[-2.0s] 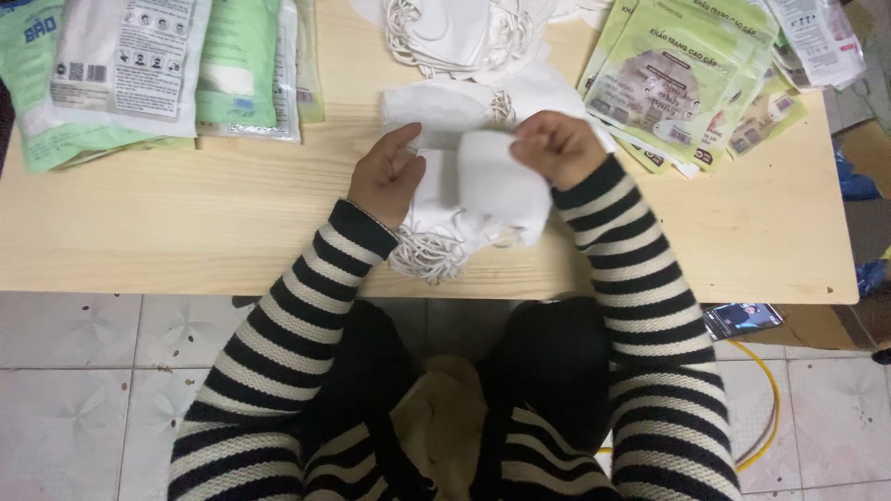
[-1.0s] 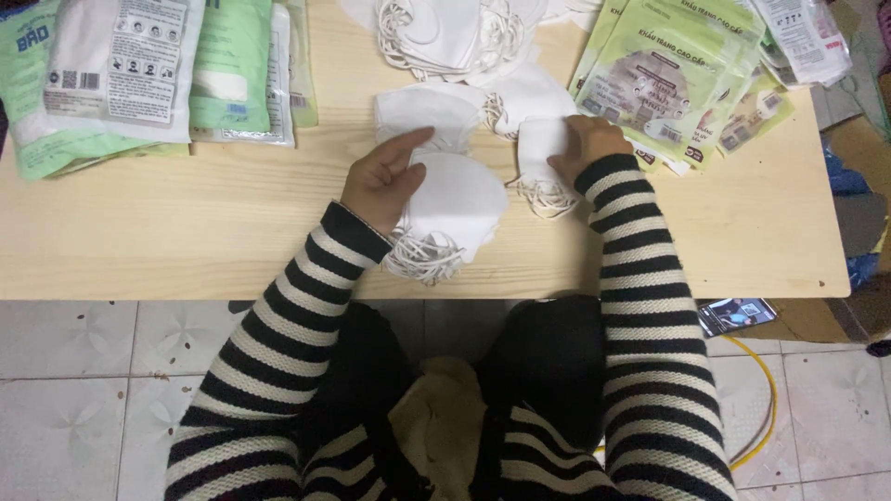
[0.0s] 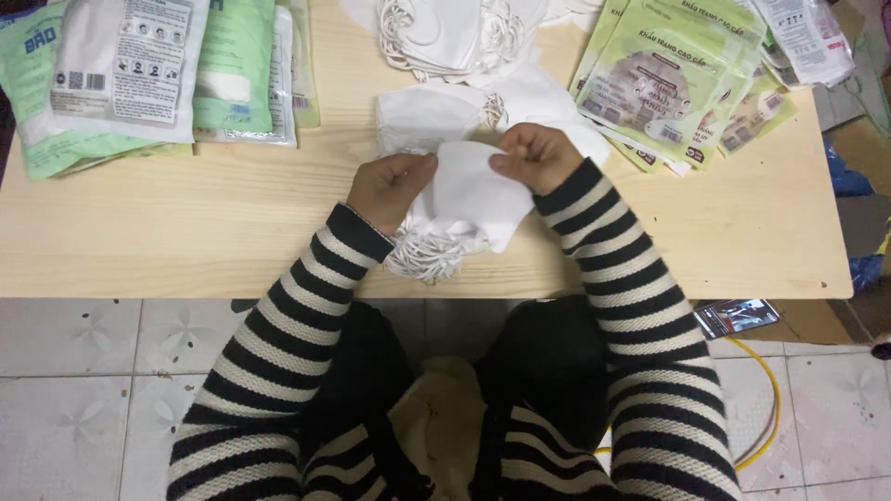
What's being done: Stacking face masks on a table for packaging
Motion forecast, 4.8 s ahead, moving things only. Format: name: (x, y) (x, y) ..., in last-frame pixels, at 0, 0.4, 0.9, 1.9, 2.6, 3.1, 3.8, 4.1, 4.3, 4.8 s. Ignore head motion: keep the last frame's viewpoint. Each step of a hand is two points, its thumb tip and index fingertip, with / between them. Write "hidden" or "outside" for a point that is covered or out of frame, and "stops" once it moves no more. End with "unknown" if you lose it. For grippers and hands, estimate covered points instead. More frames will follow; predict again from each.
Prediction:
white face mask: (480, 192) (456, 194) (453, 201) hidden hidden hidden hidden hidden hidden hidden
white face mask: hidden hidden (549, 155) (509, 183) (462, 203) (452, 202) (453, 206) hidden hidden hidden
white face mask: hidden hidden hidden hidden hidden (547, 155) (553, 153) (523, 157) (480, 188) (452, 200)
left hand: (434, 159)/(439, 157) (420, 164)/(423, 172) (420, 162)/(426, 172) (418, 166)/(424, 173) (436, 168)/(441, 172) (420, 167)/(425, 178) (418, 181)/(430, 141) (418, 176)/(434, 172) (433, 154)/(441, 170) (421, 165)/(419, 176)
right hand: (489, 163)/(497, 149) (512, 136)/(512, 122) (551, 159)/(573, 115) (523, 149)/(530, 134) (468, 176)/(474, 166) (555, 165)/(573, 122) (577, 122)/(581, 114) (547, 130)/(551, 132) (490, 159)/(493, 149) (526, 143)/(526, 126)

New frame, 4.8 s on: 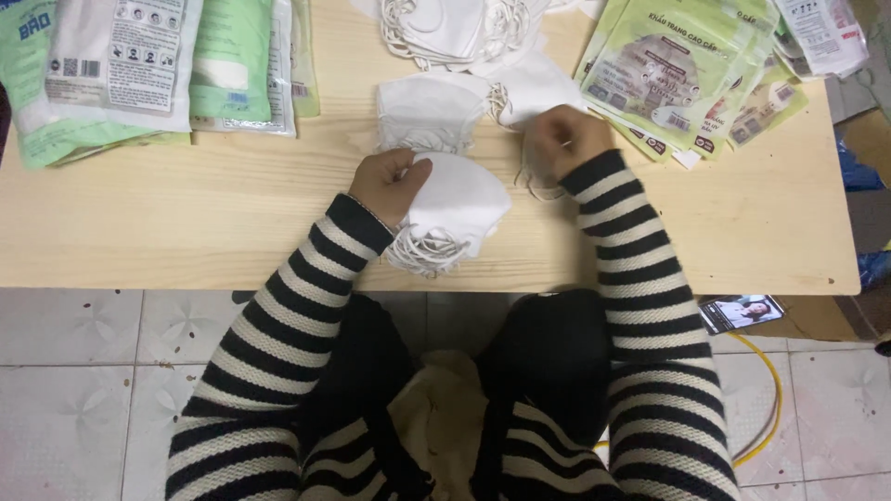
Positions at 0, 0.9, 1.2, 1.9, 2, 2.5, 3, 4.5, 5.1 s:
thick stack of white face masks: (447, 210) (452, 217) (452, 211) (457, 212) (458, 208) (452, 204) (449, 203) (444, 189) (447, 187)
small stack of white face masks: (533, 85) (533, 85) (533, 85) (533, 85) (533, 85) (533, 85) (533, 85) (525, 90) (576, 111)
white face mask: hidden (557, 138) (548, 152) (471, 195) (468, 188) (458, 184) hidden hidden hidden
white face mask: hidden hidden hidden (586, 139) (579, 140) (552, 143) (547, 130) (451, 163) (452, 162)
left hand: (425, 161)/(423, 172) (435, 177)/(430, 177) (436, 162)/(451, 162) (443, 156)/(450, 149) (437, 154)/(447, 150) (423, 152)/(431, 145) (422, 156)/(434, 144) (401, 134)/(407, 119) (400, 135)/(405, 119)
right hand: (532, 138)/(533, 122) (584, 110)/(589, 105) (578, 115)/(581, 111) (488, 163)/(492, 153) (502, 142)/(502, 135) (558, 153)/(581, 112) (575, 110)/(575, 116) (549, 93)/(574, 79) (637, 101)/(642, 77)

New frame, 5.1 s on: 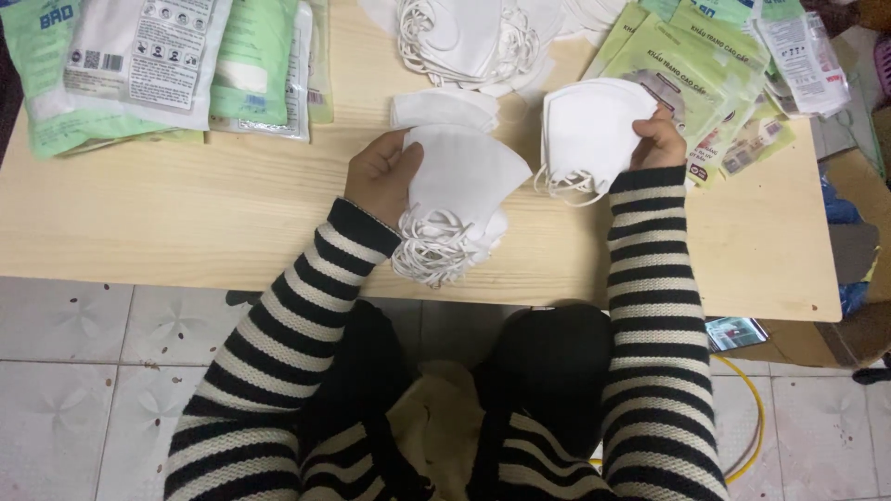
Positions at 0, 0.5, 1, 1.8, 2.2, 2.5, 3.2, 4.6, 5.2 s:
thick stack of white face masks: (458, 198) (460, 201) (464, 205) (464, 211) (464, 210) (467, 203) (437, 192) (439, 216) (456, 210)
small stack of white face masks: (592, 132) (574, 170) stops
white face mask: (466, 174) (471, 177) (480, 186) hidden hidden hidden hidden hidden hidden
white face mask: (597, 128) (573, 170) (557, 167) (488, 201) (480, 197) (477, 183) (449, 179) hidden hidden
white face mask: hidden hidden hidden (600, 162) (600, 162) (600, 162) (533, 131) (476, 206) (496, 202)
left hand: (416, 145)/(422, 130) (422, 146)/(428, 136) (432, 154)/(439, 144) (441, 158)/(452, 147) (454, 165)/(461, 149) (439, 154)/(451, 140) (412, 148)/(414, 133) (431, 166)/(432, 156) (442, 168)/(443, 168)
right hand: (639, 127)/(644, 106) (623, 149)/(634, 131) (557, 166)/(567, 141) (484, 178)/(493, 164) (473, 173)/(484, 165) (567, 140)/(559, 131) (524, 137)/(531, 104) (435, 178)/(446, 170) (554, 168)/(574, 141)

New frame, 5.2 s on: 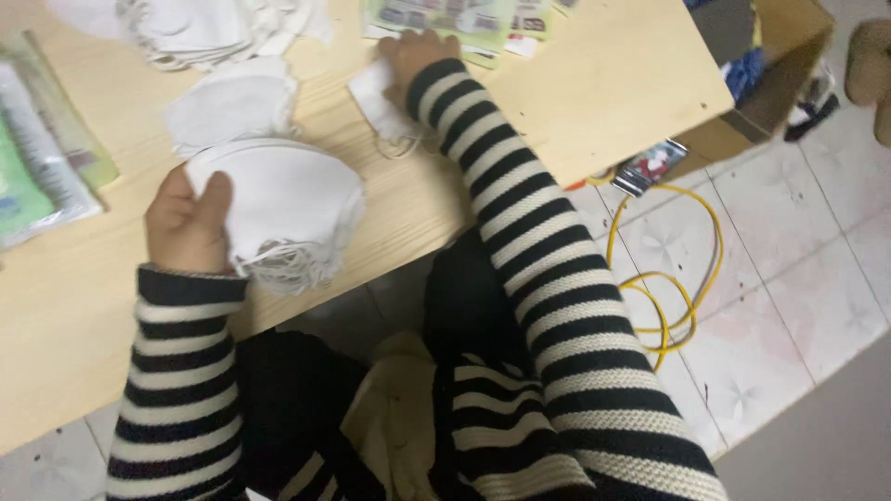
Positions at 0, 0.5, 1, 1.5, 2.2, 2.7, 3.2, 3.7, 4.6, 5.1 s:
white face mask: (381, 97) (365, 95) (308, 78) (254, 194) (273, 191) (290, 182) hidden hidden hidden hidden
white face mask: hidden hidden hidden (369, 83) (369, 83) (387, 81) (313, 85) (281, 184) (229, 181) (243, 174)
left hand: (226, 175)/(226, 175) (227, 188)/(244, 170) (233, 180)/(246, 166) (225, 164)/(240, 166) (236, 173)/(250, 175) (223, 175)/(227, 160) (184, 166)/(205, 160) (196, 168)/(212, 147) (182, 170)/(204, 160) (201, 161)/(225, 153)
right hand: (384, 93)/(388, 50) (377, 88)/(379, 49) (348, 26)/(350, 30) (255, 155)/(253, 145) (382, 86)/(386, 21) (373, 72)/(387, 13) (294, 76)/(290, 53) (246, 172)/(254, 152) (326, 86)/(335, 73) (385, 97)/(388, 40)

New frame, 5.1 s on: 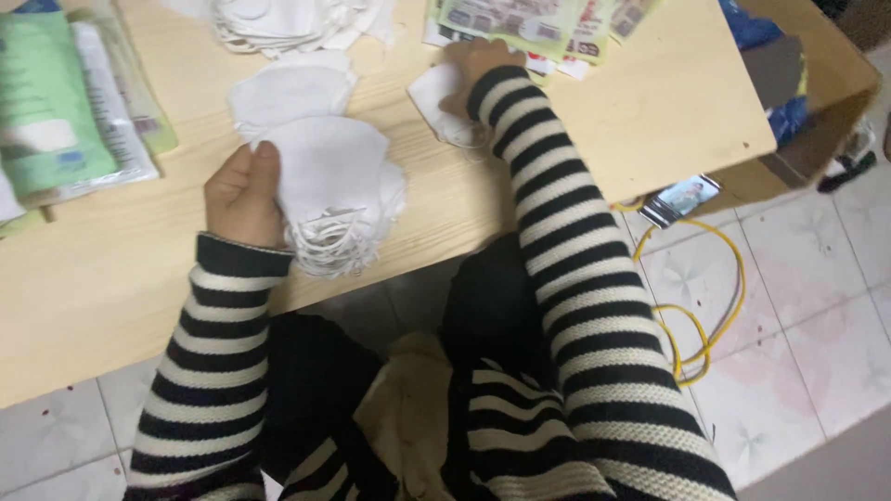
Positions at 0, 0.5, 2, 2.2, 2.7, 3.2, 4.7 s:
white face mask: (329, 164) (347, 160) hidden hidden hidden hidden hidden
white face mask: (443, 97) (440, 94) (339, 164) (339, 162) (339, 164) (335, 165) hidden
white face mask: hidden hidden (462, 86) (462, 86) (445, 100) (412, 61) (331, 163)
left hand: (269, 147)/(291, 142) (268, 144)/(284, 132) (266, 141)/(296, 158) (272, 144)/(292, 168) (271, 145)/(295, 160) (270, 146)/(292, 164) (283, 156)/(258, 114)
right hand: (440, 108)/(451, 55) (440, 104)/(458, 52) (344, 114)/(350, 122) (358, 107)/(358, 106) (455, 102)/(466, 54) (445, 33)/(449, 33) (455, 104)/(469, 69)

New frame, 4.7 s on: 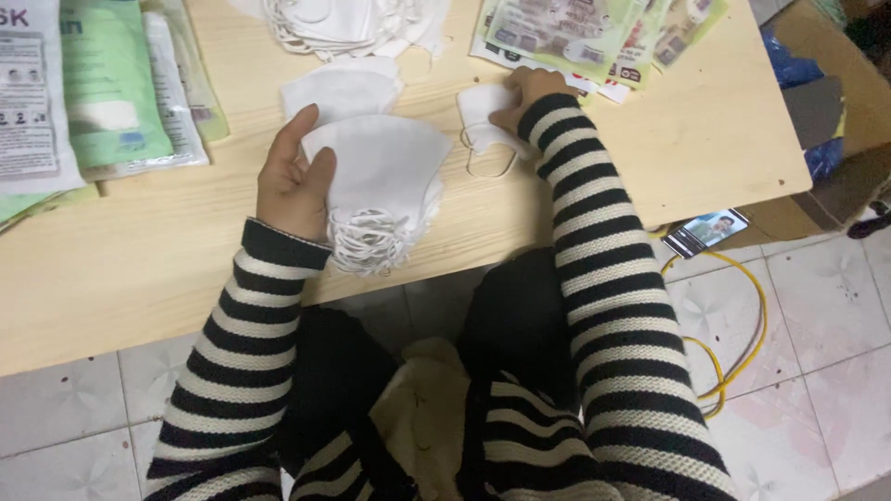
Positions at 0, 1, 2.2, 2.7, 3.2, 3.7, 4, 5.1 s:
thick stack of white face masks: (377, 185) (385, 198) (380, 195) (376, 199) (380, 192) (374, 186) (373, 187) (463, 88)
white face mask: (486, 114) (460, 85) (384, 172) hidden hidden hidden hidden hidden
white face mask: hidden (511, 144) (492, 100) (431, 137) (398, 165) (376, 162) (373, 162) hidden
left hand: (332, 153)/(314, 112) (351, 159)/(363, 151) (342, 153)/(355, 166) (335, 145)/(348, 174) (331, 135)/(351, 168) (328, 135)/(344, 138) (299, 132)/(320, 140) (210, 129)/(237, 119)
right hand: (494, 118)/(511, 86) (483, 64)/(483, 64) (506, 85)/(519, 77) (448, 119)/(439, 105) (403, 148)/(399, 133) (409, 122)/(405, 113) (416, 131)/(416, 131) (483, 94)/(490, 40)

